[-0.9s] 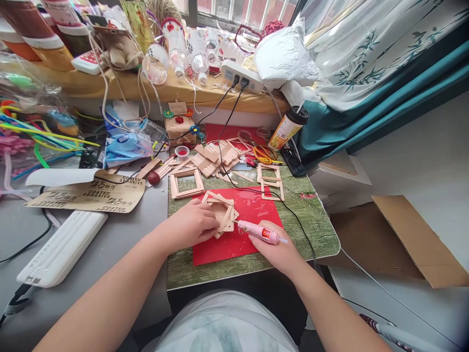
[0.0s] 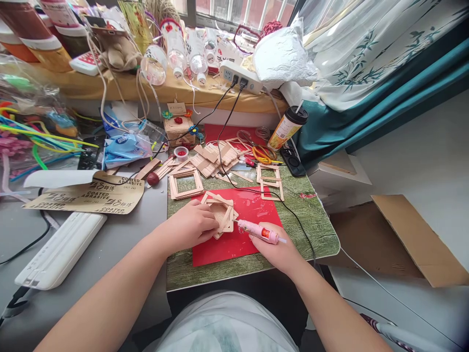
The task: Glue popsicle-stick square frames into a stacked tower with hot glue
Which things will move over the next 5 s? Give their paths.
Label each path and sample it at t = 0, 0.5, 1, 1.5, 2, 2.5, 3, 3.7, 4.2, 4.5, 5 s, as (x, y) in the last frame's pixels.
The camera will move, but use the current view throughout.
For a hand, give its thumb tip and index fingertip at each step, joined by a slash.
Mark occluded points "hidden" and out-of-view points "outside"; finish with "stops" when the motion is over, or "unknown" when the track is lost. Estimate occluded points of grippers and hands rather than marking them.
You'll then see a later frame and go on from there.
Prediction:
pink hot glue gun: (264, 234) (263, 236) (263, 236) (264, 236) (266, 234) (274, 211) (272, 218) (264, 232) stops
right hand: (250, 236)/(256, 242) (251, 238)/(265, 244) (251, 237)/(263, 243) (253, 240)/(266, 245) (252, 238)/(262, 243) (276, 231)/(267, 212) (262, 229)/(258, 223) (251, 235)/(262, 240) (250, 235)/(265, 240) (251, 234)/(264, 240) (250, 234)/(260, 240)

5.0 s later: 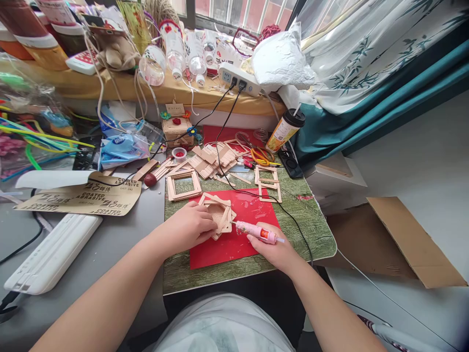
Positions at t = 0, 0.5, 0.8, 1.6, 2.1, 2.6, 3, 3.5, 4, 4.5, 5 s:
pink hot glue gun: (262, 234) (268, 225) (269, 228) (258, 239) (258, 240) (256, 241) (262, 233) (272, 222) (266, 223) (266, 223) (273, 210)
left hand: (216, 232)/(215, 235) (217, 232)/(212, 237) (217, 223)/(218, 225) (212, 219)/(212, 221) (217, 227)/(218, 227) (216, 225)/(216, 228) (204, 214)/(204, 218) (189, 202)/(190, 207) (180, 216)/(184, 221) (206, 216)/(203, 216) (197, 225)/(193, 210)
right hand: (248, 237)/(258, 242) (253, 229)/(255, 227) (253, 232)/(253, 228) (242, 240)/(248, 243) (242, 242)/(249, 245) (242, 243)/(247, 247) (248, 234)/(250, 234) (263, 221)/(260, 223) (259, 222)/(258, 224) (258, 224)/(257, 225) (267, 215)/(266, 206)

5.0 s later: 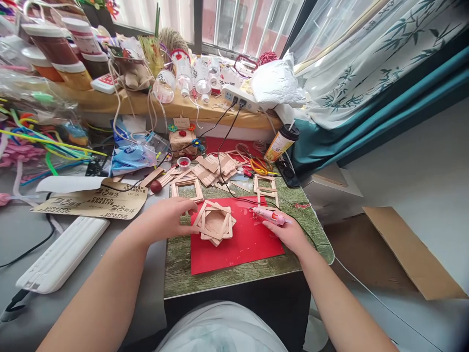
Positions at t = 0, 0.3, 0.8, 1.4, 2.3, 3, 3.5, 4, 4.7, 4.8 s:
left hand: (200, 229)/(196, 214) (195, 229)/(197, 219) (196, 225)/(197, 220) (200, 225)/(202, 224) unknown
right hand: (265, 221)/(265, 213) (267, 227)/(269, 216) (249, 246)/(247, 232) (236, 225)/(231, 218) (234, 226)/(231, 221) stops

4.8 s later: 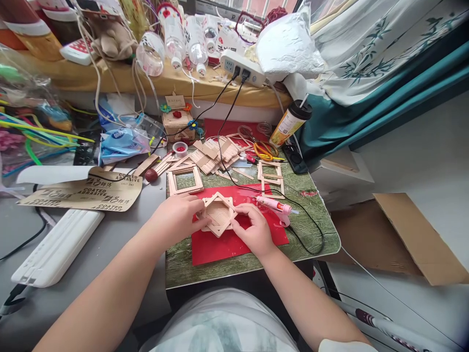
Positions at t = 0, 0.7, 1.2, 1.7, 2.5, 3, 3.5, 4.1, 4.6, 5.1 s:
left hand: (209, 218)/(199, 217) (196, 206)/(194, 200) (206, 216)/(205, 218) (197, 216)/(205, 217) stops
right hand: (234, 219)/(234, 211) (242, 216)/(241, 210) (235, 217)/(233, 211) (239, 216)/(233, 211) (243, 216)/(231, 211) (243, 216)/(231, 211) (243, 216)/(234, 209) (251, 246)/(241, 240) (275, 223)/(285, 207) (272, 216)/(268, 211)

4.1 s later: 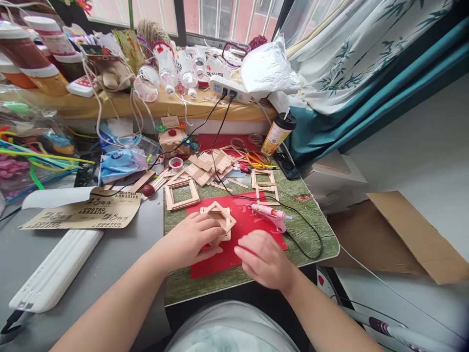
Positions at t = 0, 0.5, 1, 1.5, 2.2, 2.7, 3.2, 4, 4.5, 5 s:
pink hot glue gun: (271, 213) (276, 215) (279, 217) (266, 238) (259, 240) stops
left hand: (218, 247)/(222, 238) (211, 242)/(216, 238) (210, 241)/(214, 245) stops
right hand: (248, 255)/(237, 249) (272, 229)/(280, 213) (267, 223)/(264, 218) (254, 243)/(260, 247) (250, 244)/(259, 250) (249, 243)/(262, 250) (254, 246)/(266, 248) (251, 242)/(262, 249) (246, 244)/(263, 251) (247, 240)/(265, 247)

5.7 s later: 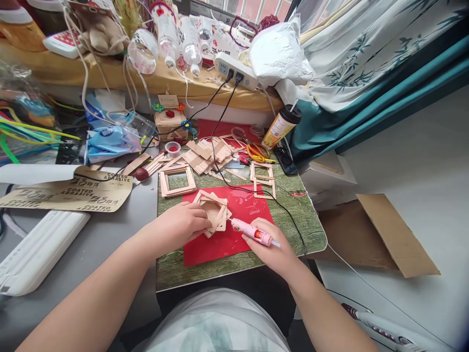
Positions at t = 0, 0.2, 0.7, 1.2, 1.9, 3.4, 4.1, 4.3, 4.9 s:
pink hot glue gun: (256, 233) (255, 234) (270, 207) stops
left hand: (207, 229)/(211, 235) (206, 228)/(211, 235) (208, 229)/(212, 233) (206, 227)/(208, 230) (207, 227)/(214, 214) (201, 224)/(203, 215) (195, 218)/(202, 216) (193, 214)/(199, 215) (189, 215)/(193, 217)
right hand: (245, 234)/(257, 243) (246, 236)/(256, 244) (262, 210)/(263, 207) (261, 243)/(264, 237) (238, 215)/(232, 211) (228, 217)/(227, 214) stops

